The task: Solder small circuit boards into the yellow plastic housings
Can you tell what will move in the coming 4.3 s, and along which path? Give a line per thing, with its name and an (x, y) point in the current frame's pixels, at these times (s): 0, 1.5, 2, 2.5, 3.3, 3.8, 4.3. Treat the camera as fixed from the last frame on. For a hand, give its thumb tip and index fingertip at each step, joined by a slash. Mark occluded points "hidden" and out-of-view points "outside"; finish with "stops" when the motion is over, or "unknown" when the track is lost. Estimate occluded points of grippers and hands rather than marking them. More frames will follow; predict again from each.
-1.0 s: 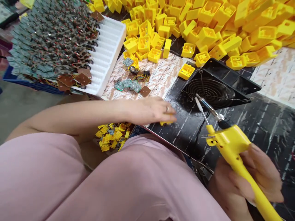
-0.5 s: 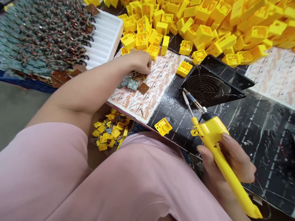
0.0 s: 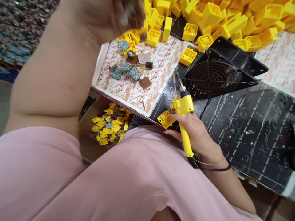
yellow soldering gun: (184, 107) hidden (190, 137) (204, 132) (191, 130) (202, 132) (219, 131)
yellow plastic housing: (166, 119) (168, 111) stops
left hand: (152, 26)/(152, 26) (156, 109)/(153, 111) (158, 109)/(154, 110) (160, 105)/(159, 106) (165, 103)/(160, 106) (164, 104)/(159, 105) (166, 108)/(168, 105)

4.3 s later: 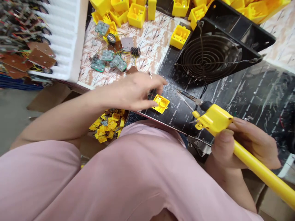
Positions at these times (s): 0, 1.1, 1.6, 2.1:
yellow soldering gun: (216, 121) hidden (178, 94) (183, 90)
yellow plastic housing: (160, 104) (158, 108) (156, 108) (162, 106)
left hand: (157, 101)/(160, 97) (152, 92)/(155, 96) (134, 61)/(137, 50) unknown

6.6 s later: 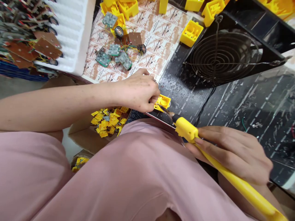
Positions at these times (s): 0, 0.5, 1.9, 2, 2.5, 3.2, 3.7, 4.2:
yellow soldering gun: (187, 130) (216, 119) (223, 88) (218, 81) (175, 57) (183, 71) (209, 88) (217, 112)
yellow plastic housing: (163, 103) (162, 104) (158, 110) stops
yellow plastic housing: (191, 33) (191, 33) (191, 33) (191, 33) (164, 79) (166, 91) stops
small green circuit board with buzzer: hidden hidden hidden hidden hidden (139, 55) (145, 78) (145, 91)
left hand: (151, 103)/(147, 104) (150, 102)/(147, 105) (145, 45)/(143, 47) (136, 23)/(139, 29) (127, 63)/(130, 69) (142, 57)/(148, 60) (152, 76)/(149, 71) (154, 79)/(159, 76)
right hand: (193, 146)/(196, 150) (214, 130)/(257, 109) (194, 116)/(207, 99) (186, 105)/(194, 82) (160, 86)/(159, 76) (164, 98)/(164, 87) (177, 109)/(177, 101) (215, 140)/(267, 103)

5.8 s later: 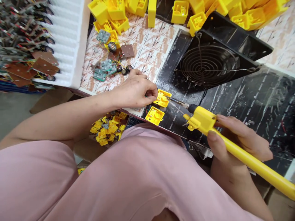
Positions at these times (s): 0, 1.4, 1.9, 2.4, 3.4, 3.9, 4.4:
yellow soldering gun: (203, 120) (204, 114) (200, 116) (197, 117) (186, 114) (203, 114) hidden
left hand: (153, 97)/(153, 99) (148, 101)/(153, 92) (145, 92)/(148, 89) (156, 91)/(156, 93) (154, 93)/(154, 94) (156, 93)/(155, 94) (154, 92)/(155, 92)
right hand: (200, 129)/(222, 118) (203, 123)/(232, 110) unknown

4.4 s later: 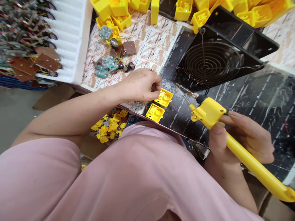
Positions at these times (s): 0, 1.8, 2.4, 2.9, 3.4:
yellow soldering gun: hidden (209, 116) (191, 92) (180, 86) (213, 111)
yellow plastic housing: hidden (128, 44) (143, 50) stops
yellow plastic housing: hidden hidden (165, 116) (168, 95) (179, 101)
green and brown circuit board with buzzer: (105, 33) hidden (126, 49) (134, 26) (137, 102)
left hand: (155, 90)/(156, 90) (125, 26)/(129, 33) (142, 49)/(144, 31) (138, 31)/(149, 8) (136, 101)/(140, 100)

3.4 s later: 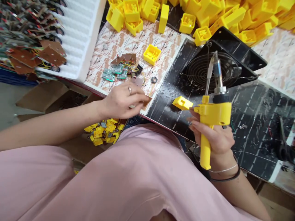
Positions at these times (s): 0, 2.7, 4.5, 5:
yellow soldering gun: (215, 114) (203, 129) (194, 133) (207, 130)
yellow plastic housing: (183, 104) (167, 110) stops
left hand: (142, 102)/(147, 101) (160, 101)/(158, 104) (159, 108)/(154, 110) (160, 108)/(154, 109)
right hand: (191, 123)/(185, 122) (205, 135)/(209, 136) (195, 140)/(201, 145) unknown

